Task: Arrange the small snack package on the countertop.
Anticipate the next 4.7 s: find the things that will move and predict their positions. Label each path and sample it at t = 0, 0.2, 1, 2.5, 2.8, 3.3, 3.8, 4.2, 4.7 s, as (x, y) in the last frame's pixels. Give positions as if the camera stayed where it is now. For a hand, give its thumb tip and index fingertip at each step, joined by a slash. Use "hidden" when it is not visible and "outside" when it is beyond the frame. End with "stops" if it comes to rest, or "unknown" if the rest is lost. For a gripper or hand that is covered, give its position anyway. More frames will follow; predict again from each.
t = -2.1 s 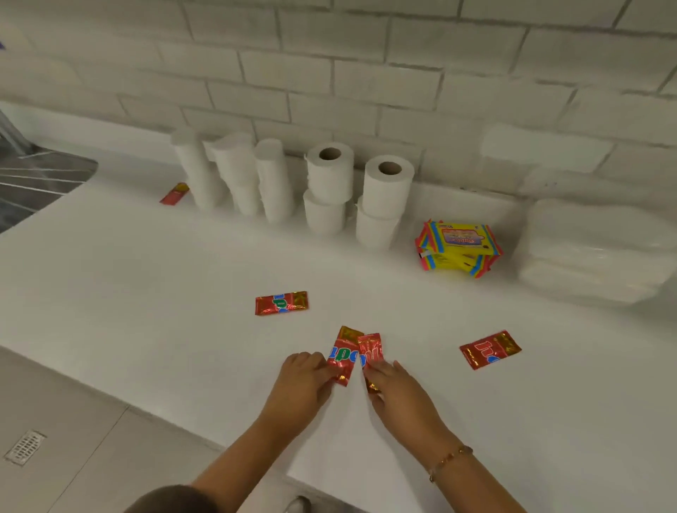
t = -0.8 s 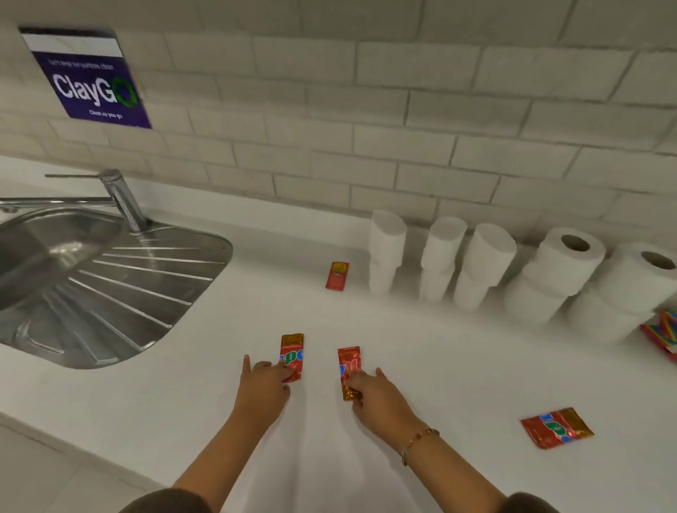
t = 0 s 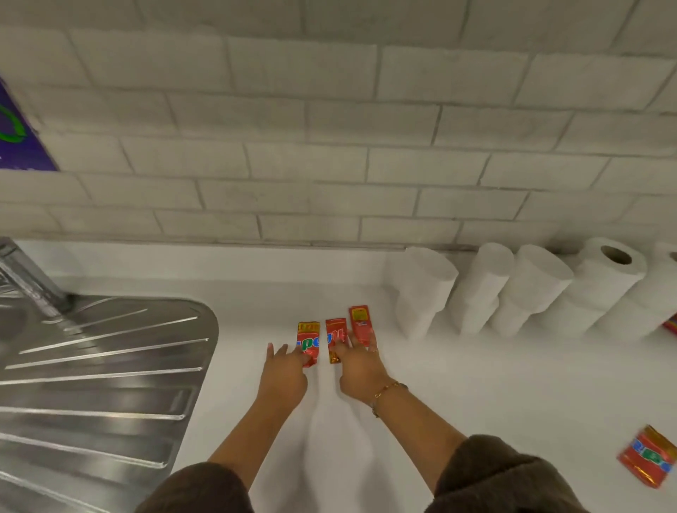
red snack packet: (308, 343) (307, 328) stops
red snack packet: (336, 340) (334, 324) (339, 326) stops
red snack packet: (648, 456) (648, 456) (654, 442) (401, 461) (292, 443) (247, 358) (257, 321) stops
red snack packet: outside outside outside (474, 466) (355, 438) (282, 350) (280, 320) (318, 348) (402, 409)
left hand: (298, 366)/(308, 344) (297, 351)/(310, 332) (572, 447)/(597, 444) (420, 496)/(404, 453) (305, 470)/(292, 433) (255, 376)/(247, 355) (256, 332)/(259, 314) (332, 317)/(344, 310) outside
right hand: (347, 367)/(333, 340) (343, 353)/(331, 322) (599, 427)/(586, 413) (473, 492)/(451, 468) (359, 461)/(345, 446) (292, 377)/(283, 366) (294, 343)/(289, 340) (418, 332)/(407, 325) outside

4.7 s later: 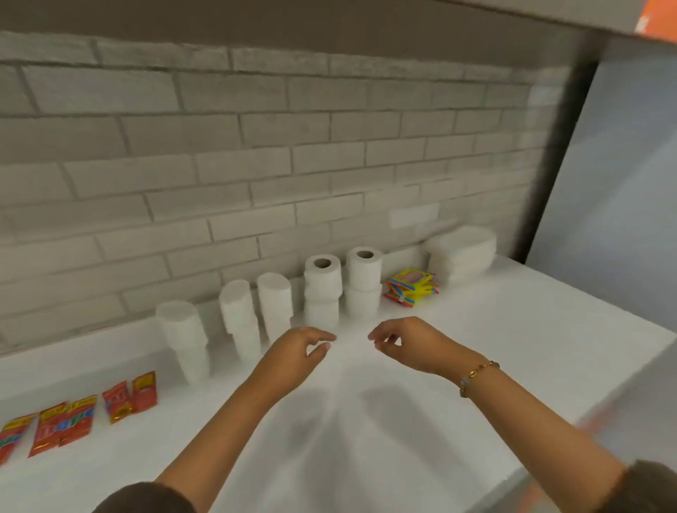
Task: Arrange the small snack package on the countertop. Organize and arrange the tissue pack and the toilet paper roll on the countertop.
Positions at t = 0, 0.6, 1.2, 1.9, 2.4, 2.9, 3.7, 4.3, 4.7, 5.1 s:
left hand: (330, 341)/(339, 336) (501, 342)/(504, 341) (508, 286)/(511, 285) (457, 256)/(451, 255) (441, 237)/(425, 237) (440, 235)/(425, 245) (436, 238)/(428, 262) (440, 233)/(434, 250) (442, 233)/(436, 251) (443, 237)/(439, 253)
right hand: (378, 344)/(370, 340) (552, 339)/(541, 338) (551, 289)/(542, 289) (504, 229)/(502, 227) (481, 236)/(482, 232) (487, 236)/(488, 229) (484, 234)/(485, 238) (485, 225)/(484, 228) (482, 224)/(480, 230) (489, 224)/(480, 239)

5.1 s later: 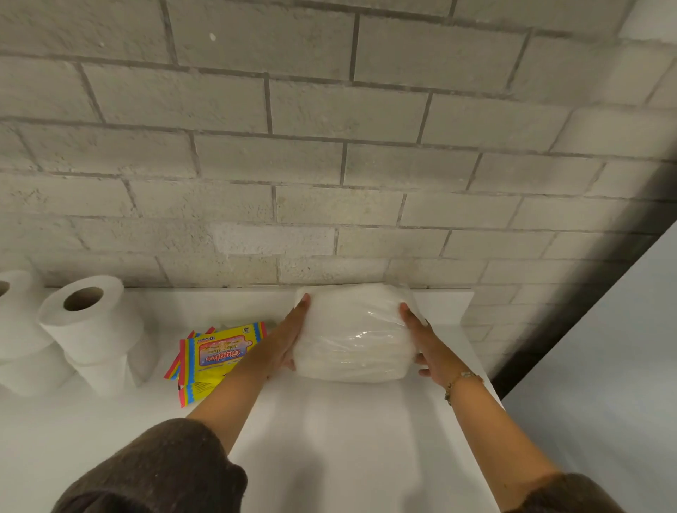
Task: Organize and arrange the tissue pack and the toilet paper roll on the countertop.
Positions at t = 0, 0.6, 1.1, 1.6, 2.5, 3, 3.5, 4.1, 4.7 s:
white plastic-wrapped tissue pack: (353, 332) (353, 331) (367, 330) stops
stack of yellow wipe packs: (217, 360) (217, 360) (217, 360) (217, 360) (210, 362) (220, 362) (220, 360) (225, 357) (228, 351)
left hand: (307, 294)/(314, 315) (311, 288)/(312, 318) (269, 320)/(281, 324) (149, 427)/(142, 392) (190, 393)/(195, 383) (200, 400)/(201, 365) (202, 399)/(190, 367) (207, 392)/(210, 366) (206, 366)/(206, 361)
right hand: (403, 303)/(404, 315) (405, 305)/(411, 315) (419, 351)/(416, 356) (234, 426)/(275, 395) (237, 381)/(249, 362) (238, 398)/(253, 370) (241, 391)/(261, 367) (245, 390)/(258, 371) (260, 369)/(270, 359)

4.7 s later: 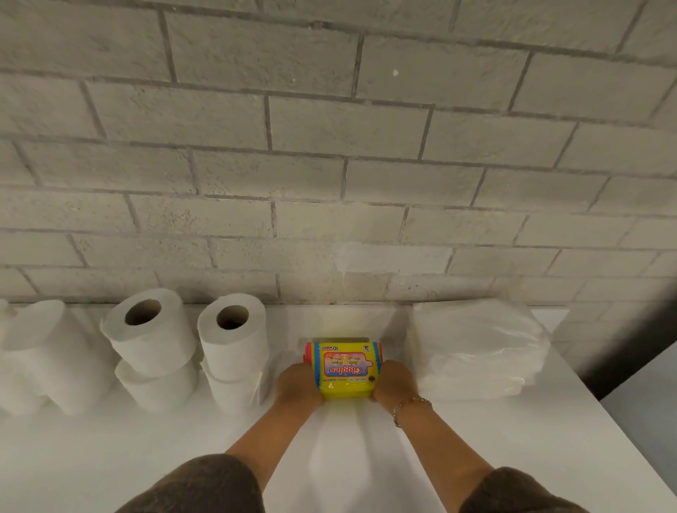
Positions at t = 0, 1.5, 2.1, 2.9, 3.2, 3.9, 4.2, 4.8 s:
stack of yellow wipe packs: (345, 368) (359, 368) stops
stack of two toilet paper rolls: (151, 349) (151, 349) (169, 347) (175, 349) (166, 348) (176, 350) stops
left hand: (322, 383)/(317, 378) (109, 455)/(98, 397) (166, 383)/(157, 328) (186, 371)/(173, 329) (175, 387)/(153, 346) outside outside outside
right hand: (373, 386)/(378, 377) (186, 473)/(251, 424) (199, 374)/(243, 328) (201, 373)/(247, 329) (184, 385)/(248, 336) (10, 483)/(81, 434) outside/(57, 426) (12, 383)/(83, 338)

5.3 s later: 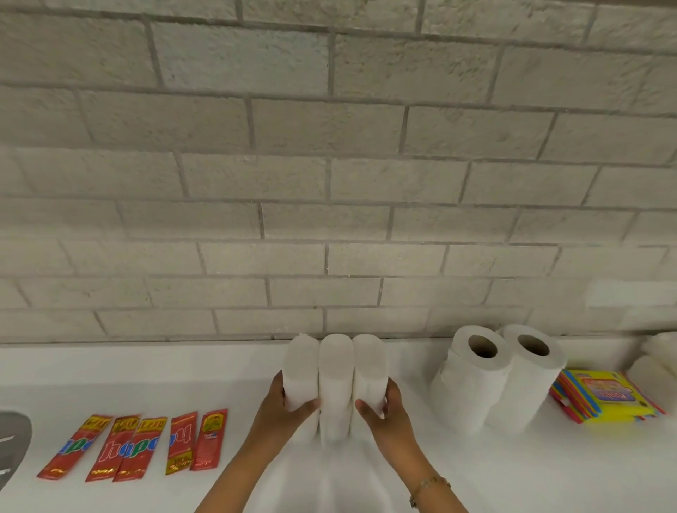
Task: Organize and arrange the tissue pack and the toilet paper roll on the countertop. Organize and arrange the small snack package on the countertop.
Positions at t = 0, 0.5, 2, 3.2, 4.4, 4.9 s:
red snack packet: (141, 448) (141, 448) (141, 448) (204, 419) (193, 420) (191, 422)
red snack packet: (182, 442) (182, 442) (182, 442) (220, 419) (211, 420) (213, 421)
red snack packet: (75, 446) (75, 446) (75, 446) (75, 446) (75, 446) (95, 437)
red snack packet: (113, 447) (113, 447) (113, 447) (186, 417) (180, 419) (180, 420)
red snack packet with yellow logo: (210, 439) (210, 439) (210, 439) (242, 422) (233, 417) (234, 418)
left hand: (323, 399)/(295, 367) (325, 405)/(296, 371) outside/(81, 498) (180, 497)/(185, 461) (167, 441)/(169, 428) (94, 467)/(86, 452)
right hand: (354, 399)/(374, 371) (354, 398)/(374, 376) outside/(151, 503) (179, 466)/(217, 422) (181, 475)/(224, 407) (187, 470)/(213, 419)

